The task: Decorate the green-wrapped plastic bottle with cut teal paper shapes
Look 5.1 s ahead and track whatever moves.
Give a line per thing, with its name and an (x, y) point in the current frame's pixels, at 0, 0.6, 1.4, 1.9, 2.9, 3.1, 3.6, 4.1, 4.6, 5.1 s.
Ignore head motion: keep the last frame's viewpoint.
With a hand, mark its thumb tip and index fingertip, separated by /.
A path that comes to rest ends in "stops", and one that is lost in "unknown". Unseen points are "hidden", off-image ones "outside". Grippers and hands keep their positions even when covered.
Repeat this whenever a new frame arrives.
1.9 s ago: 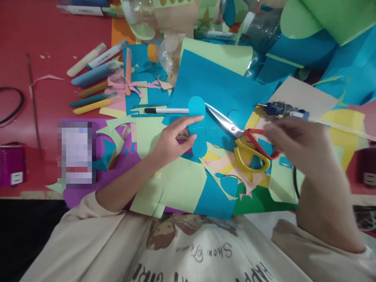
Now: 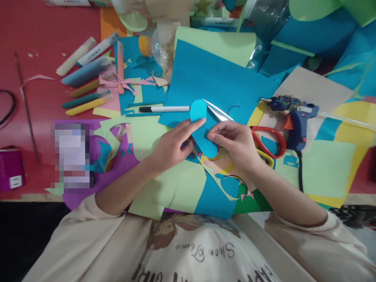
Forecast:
long rounded teal paper cutout: (202, 132) (203, 132) (203, 131) (204, 132) (197, 125) (203, 127) (202, 136) (204, 140) (202, 141) (200, 131)
left hand: (191, 138)/(207, 122) (192, 138)/(206, 122) (192, 139)/(206, 123) (193, 140)/(207, 124) (190, 134)/(201, 116) (190, 138)/(202, 124) (198, 136)/(199, 132) (199, 138)/(199, 135) (198, 136)/(195, 137) (189, 127)/(184, 128)
right hand: (204, 134)/(209, 138) (205, 133)/(209, 137) (205, 134)/(208, 137) (205, 134)/(209, 137) (205, 133)/(208, 133) (206, 132)/(211, 138) (210, 137)/(207, 143) (209, 139)/(203, 144) (207, 141)/(201, 144) (209, 133)/(210, 131)

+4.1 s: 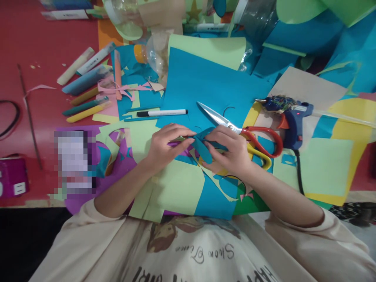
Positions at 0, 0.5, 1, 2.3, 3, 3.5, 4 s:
long rounded teal paper cutout: (200, 142) (198, 143) (196, 134) (198, 143) (196, 137) (194, 142) (195, 142)
left hand: (196, 140)/(195, 138) (195, 139)/(192, 139) (185, 130)/(180, 131) (196, 144)/(193, 147) (198, 138)/(190, 140) (198, 138)/(188, 140) (196, 139)/(187, 140)
right hand: (205, 141)/(200, 147) (204, 143)/(198, 146) (205, 135)/(206, 133) (200, 143)/(200, 148) (194, 138)/(199, 139) stops

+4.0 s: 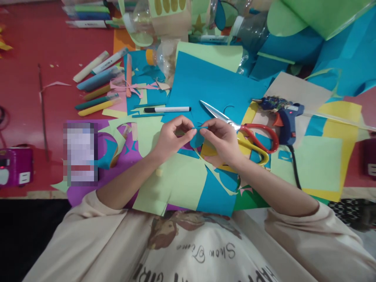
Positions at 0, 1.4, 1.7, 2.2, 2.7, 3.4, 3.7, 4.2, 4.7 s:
left hand: (199, 131)/(190, 133) (201, 135)/(193, 142) (203, 135)/(193, 142) (200, 134)/(195, 139) (196, 132)/(193, 138) (197, 128)/(192, 131) (205, 134)/(193, 136) (198, 135)/(194, 137) (200, 136)/(195, 140)
right hand: (198, 129)/(202, 132) (198, 131)/(201, 136) (198, 132)/(202, 136) (200, 130)/(202, 135) (197, 132)/(200, 137) (198, 134)/(201, 135) (203, 129)/(205, 132) (195, 135)/(201, 139) (201, 134)/(202, 140)

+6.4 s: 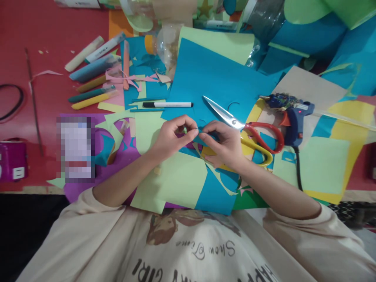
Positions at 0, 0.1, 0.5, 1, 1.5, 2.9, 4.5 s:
long rounded teal paper cutout: (200, 133) (200, 133) (207, 129) (207, 129) (207, 129) (217, 132) hidden
large teal paper sheet: (214, 81) (214, 81) (214, 81) (214, 81) (214, 81) (214, 81) (208, 92)
light green paper scrap: (147, 129) (147, 129) (147, 129) (147, 129) (147, 129) (150, 139) hidden
left hand: (198, 132)/(193, 136) (199, 132)/(194, 137) (196, 120)/(190, 122) (198, 125)/(193, 130) (192, 117)/(186, 127) (165, 105)/(163, 107) (185, 113)/(181, 132)
right hand: (198, 133)/(201, 139) (198, 134)/(201, 140) (211, 120)/(212, 128) (212, 120)/(213, 128) (212, 120)/(214, 127) (229, 113)/(226, 120) (202, 137)/(198, 138)

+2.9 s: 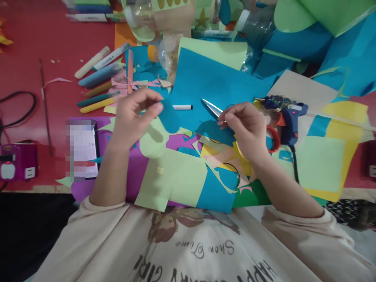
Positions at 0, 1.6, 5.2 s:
large teal paper sheet: (211, 89) (206, 95) (174, 106)
left hand: (166, 107)/(165, 109) (184, 115)/(181, 133) (137, 115)/(142, 114)
right hand: (225, 114)/(223, 120) (201, 137)/(198, 139) (213, 145)/(214, 123)

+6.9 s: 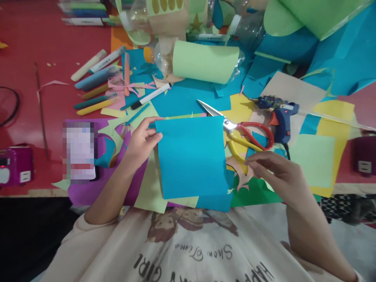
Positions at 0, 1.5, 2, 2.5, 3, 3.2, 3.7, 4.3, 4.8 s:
left hand: (164, 135)/(165, 123) (174, 124)/(182, 124) (187, 159)/(184, 140) (189, 169)/(186, 146) (186, 169)/(186, 147) (187, 171)/(186, 148) stops
right hand: (247, 163)/(245, 165) (193, 172)/(188, 157) (200, 167)/(190, 155) (198, 166)/(192, 153) (199, 167)/(192, 156) (199, 167)/(192, 156) (199, 168)/(192, 158) stops

